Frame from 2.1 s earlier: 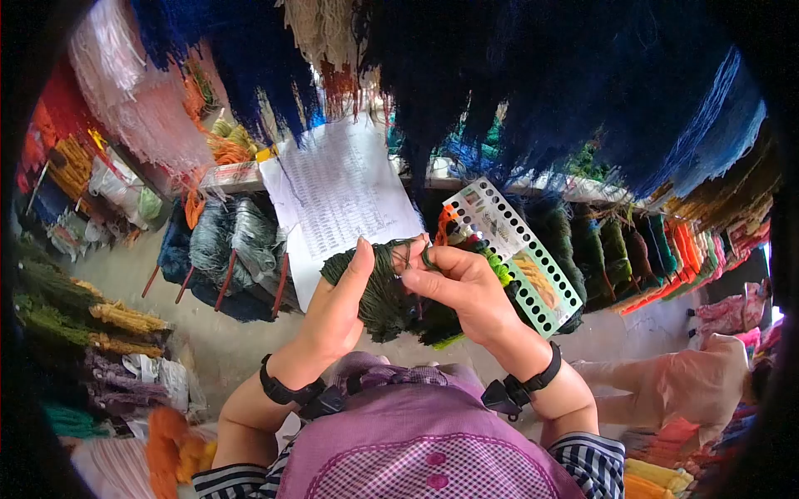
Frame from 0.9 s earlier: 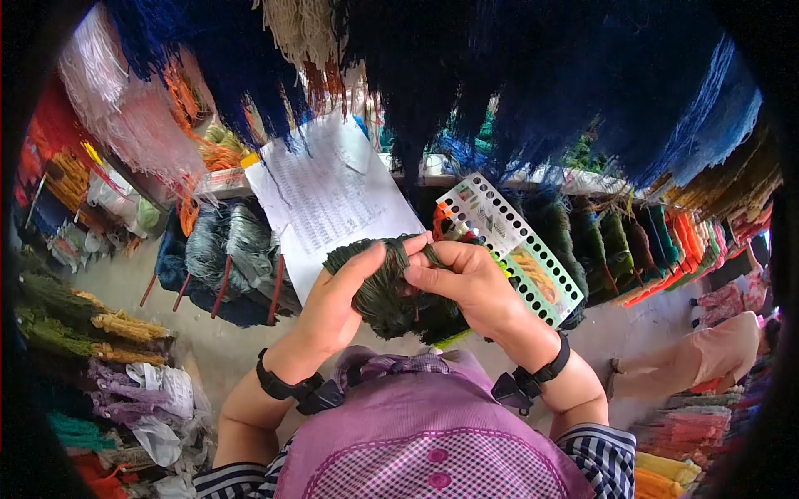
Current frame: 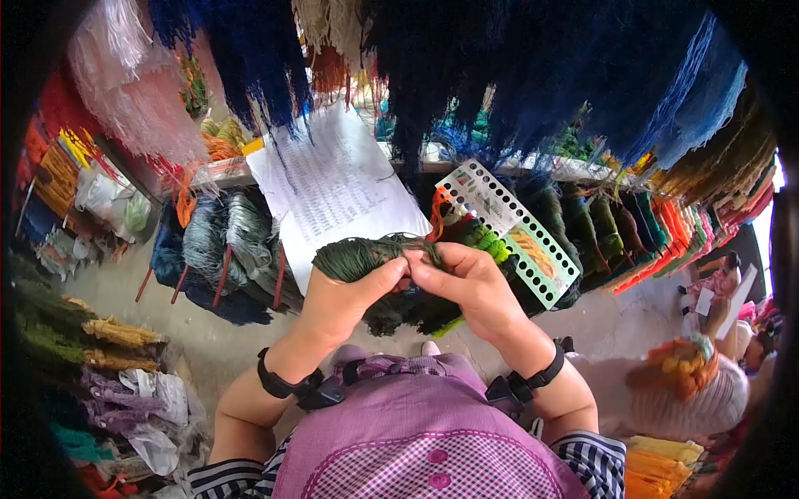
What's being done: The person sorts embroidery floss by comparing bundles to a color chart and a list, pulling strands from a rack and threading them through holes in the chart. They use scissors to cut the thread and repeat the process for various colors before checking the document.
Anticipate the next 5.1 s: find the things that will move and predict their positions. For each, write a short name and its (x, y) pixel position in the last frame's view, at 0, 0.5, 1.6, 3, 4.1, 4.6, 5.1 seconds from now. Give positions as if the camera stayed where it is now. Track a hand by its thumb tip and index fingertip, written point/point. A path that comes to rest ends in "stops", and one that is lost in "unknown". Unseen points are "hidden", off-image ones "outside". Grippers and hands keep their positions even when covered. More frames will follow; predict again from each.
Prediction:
dark green floss bundle: (370, 258) (387, 283) (469, 293) (455, 322) (352, 352) (258, 389) (412, 406)
thin bunch of dark green strands: hidden hidden hidden hidden (581, 255) (622, 345) (456, 351)
left hand: (401, 265)/(409, 252) (390, 256)/(413, 257) (509, 301)/(508, 281) (436, 282)/(466, 271) (189, 342)/(198, 352) (218, 354)/(231, 364) (435, 374)/(444, 413)
right hand: (422, 266)/(406, 256) (456, 251)/(446, 259) (523, 302)/(517, 298) (506, 283)/(490, 284) (658, 242)/(658, 217) (692, 344)/(691, 322) (424, 379)/(404, 354)

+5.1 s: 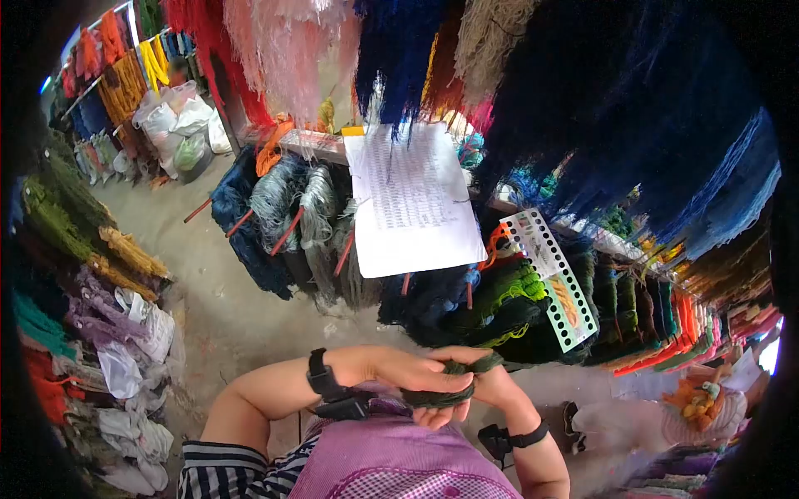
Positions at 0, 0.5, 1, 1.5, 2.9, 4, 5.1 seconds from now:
dark green floss bundle: (437, 397) (537, 380) (584, 365) (597, 401) (601, 342) hidden hidden
thin bunch of dark green strands: (481, 364) (547, 369) (597, 368) (614, 394) (666, 348) (556, 317) (566, 337)
color chart card with holes and floss: (552, 278) (552, 278) (552, 278) (552, 278) (552, 278) (551, 289) (555, 297)
left hand: (470, 370)/(459, 414) (545, 400)/(568, 386) (574, 385)/(576, 373) (605, 390)/(596, 387) (556, 353)/(552, 366) (542, 322)/(548, 319) (568, 352)/(566, 325)
right hand: (444, 383)/(434, 354) (516, 422)/(501, 380) (582, 386)/(592, 353) (600, 388)/(599, 395) (691, 336)/(687, 331) (560, 325)/(560, 310) (575, 331)/(575, 312)

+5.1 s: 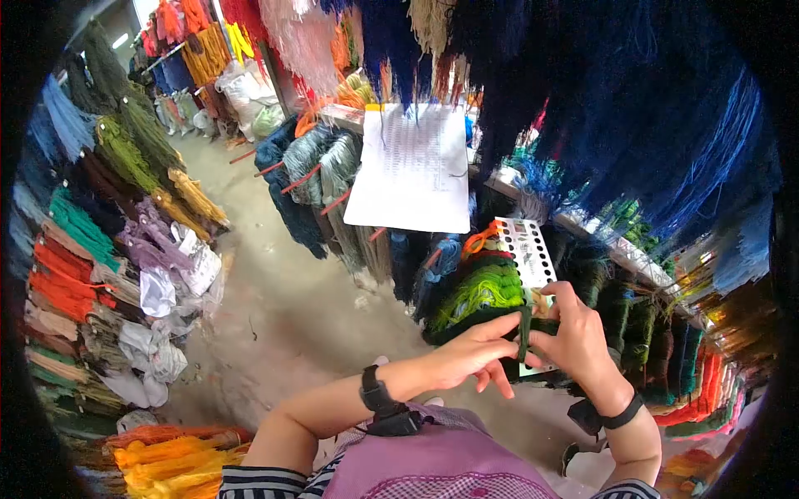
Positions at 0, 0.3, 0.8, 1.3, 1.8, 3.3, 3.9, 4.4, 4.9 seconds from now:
thin bunch of dark green strands: (524, 332) (528, 329) (462, 317) (489, 328) (515, 321) (442, 325) (455, 311) hidden hidden
color chart card with holes and floss: (531, 287) (531, 287) (530, 288) (533, 289) (534, 282) (532, 282) (523, 265) (273, 315) (211, 240)
printed paper list with yellow corner: (412, 168) (412, 168) (412, 168) (412, 168) (412, 168) (412, 168) (414, 175) (246, 156) (144, 179)
left hand: (516, 346)/(533, 321) (523, 340)/(531, 330) (394, 307)/(397, 307) (438, 334)/(446, 325) (504, 326)/(499, 327) (363, 224)/(369, 210) (376, 160)/(378, 155) (213, 161)/(225, 145) (129, 191)/(133, 180)
right hand: (538, 328)/(541, 305) (529, 332)/(525, 314) (530, 331)/(525, 330) (529, 330)/(534, 317) (519, 335)/(520, 320) (530, 298)/(549, 265) (536, 285)/(545, 274) (311, 295)/(300, 287) (214, 240)/(215, 230)

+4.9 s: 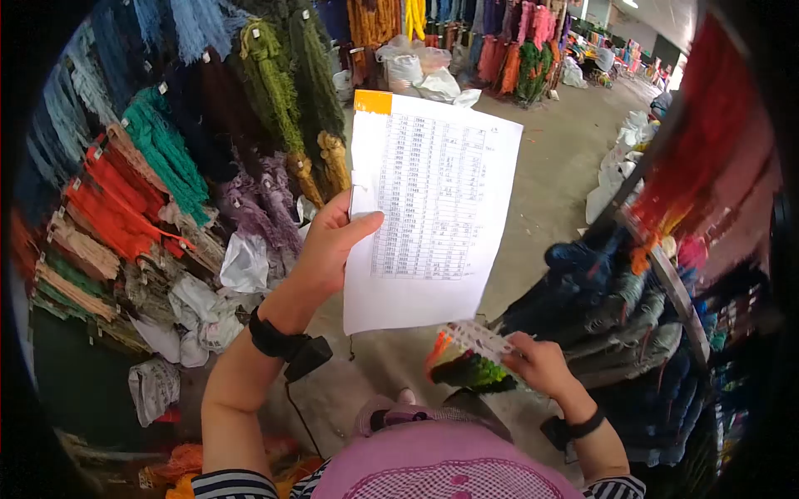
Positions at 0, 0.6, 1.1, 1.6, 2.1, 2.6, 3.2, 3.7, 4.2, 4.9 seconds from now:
color chart card with holes and floss: (484, 343) (429, 147) (470, 101) (551, 111) (625, 134) (677, 185) (715, 269) (730, 301) (745, 311) (755, 300)
printed paper list with yellow corner: (428, 212) (366, 114) (427, 72) (525, 83) (605, 112) (668, 160) (712, 239) (734, 281) (742, 297) (750, 282)
left hand: (379, 217)/(387, 192) (339, 121)/(343, 114) (409, 73)/(412, 70) (511, 77)/(515, 75) (593, 103)/(597, 102) (661, 147)/(665, 149) (708, 225)/(710, 227) (732, 269)/(733, 272) (742, 287)/(742, 287) (748, 277)/(748, 275)
right hand: (507, 359)/(512, 344) (428, 145)/(429, 140) (470, 101)/(472, 99) (549, 112)/(553, 112) (624, 135)/(626, 135) (677, 186)/(680, 187) (716, 269)/(715, 270) (736, 302)/(735, 303) (747, 307)/(747, 306) (756, 301)/(755, 302)

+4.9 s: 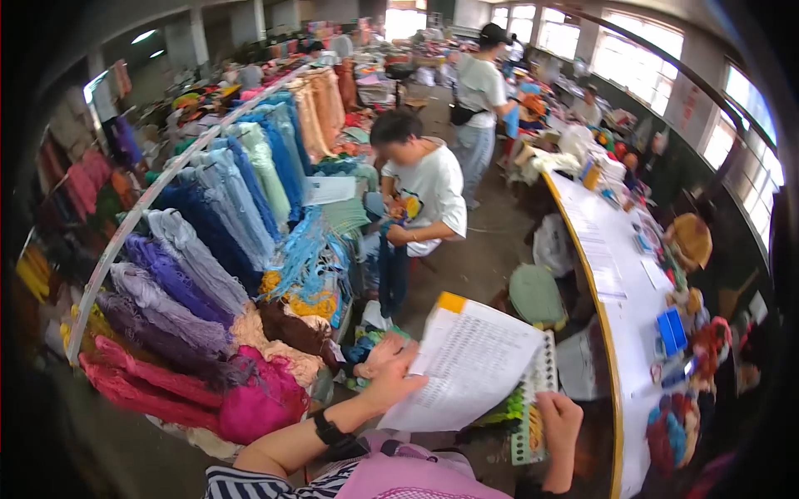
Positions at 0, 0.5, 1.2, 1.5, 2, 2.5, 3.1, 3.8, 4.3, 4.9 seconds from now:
color chart card with holes and floss: (537, 397) (576, 300) (564, 171) (540, 150) (522, 122) (502, 98) (466, 86) (420, 81) (429, 88) (441, 96)
printed paper list with yellow corner: (464, 364) (536, 251) (529, 175) (518, 160) (497, 108) (479, 90) (443, 83) (397, 83) (397, 84) (439, 100)
pale peach floss bundle: hidden (328, 99) (328, 99) (328, 99) (328, 99) (328, 99) (328, 99) (328, 99) (326, 92) (402, 117)
left hand: (424, 377)/(431, 359) (516, 259)/(515, 250) (509, 180)/(509, 175) (499, 162)/(502, 159) (492, 111)/(489, 112) (472, 91)/(470, 90) (439, 84)/(435, 84) (349, 83)/(339, 86) (330, 84)/(329, 85) (394, 103)/(399, 103)
right hand: (542, 400)/(542, 399) (574, 270)/(573, 272) (569, 167)/(568, 170) (542, 146)/(541, 149) (519, 109)/(515, 118) (491, 92)/(491, 93) (452, 83)/(450, 84) (406, 79)/(404, 81) (407, 81)/(406, 82) (447, 98)/(450, 97)

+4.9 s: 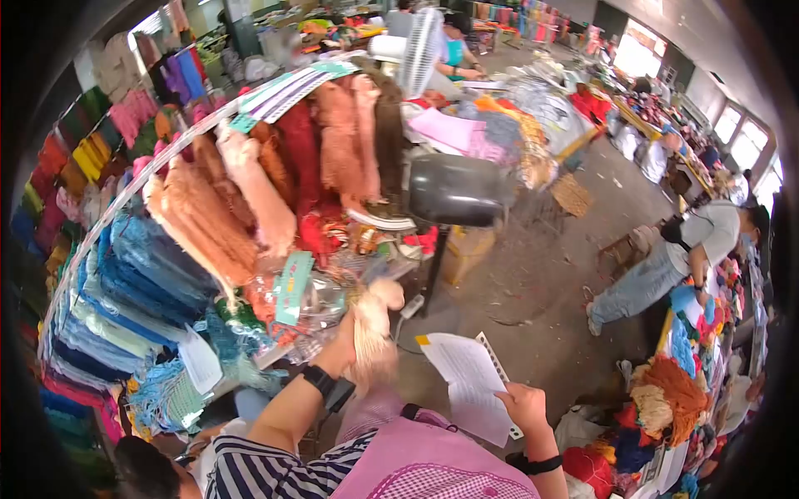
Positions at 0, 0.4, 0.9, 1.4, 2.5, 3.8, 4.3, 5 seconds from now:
color chart card with holes and floss: (494, 369) (590, 383) hidden hidden hidden hidden hidden hidden
printed paper list with yellow corner: (468, 384) (563, 401) (633, 293) (654, 217) (645, 158) (648, 130) (651, 139) (668, 154)
pale peach floss bundle: (373, 331) (454, 384) (475, 340) (536, 288) (567, 182) (582, 102) (572, 123) hidden
left hand: (351, 303)/(374, 304) (461, 369)/(464, 366) (495, 327)/(491, 329) (554, 271)/(550, 275) (583, 169)/(574, 172) (591, 91)/(586, 92) (580, 111)/(575, 112) (599, 117)/(596, 119)
right hand: (495, 396)/(508, 397) (580, 413)/(584, 415) (647, 308)/(646, 307) (665, 225)/(664, 226) (653, 162)/(652, 163) (655, 134)/(654, 134) (658, 141)/(659, 143) (669, 155)/(670, 158)

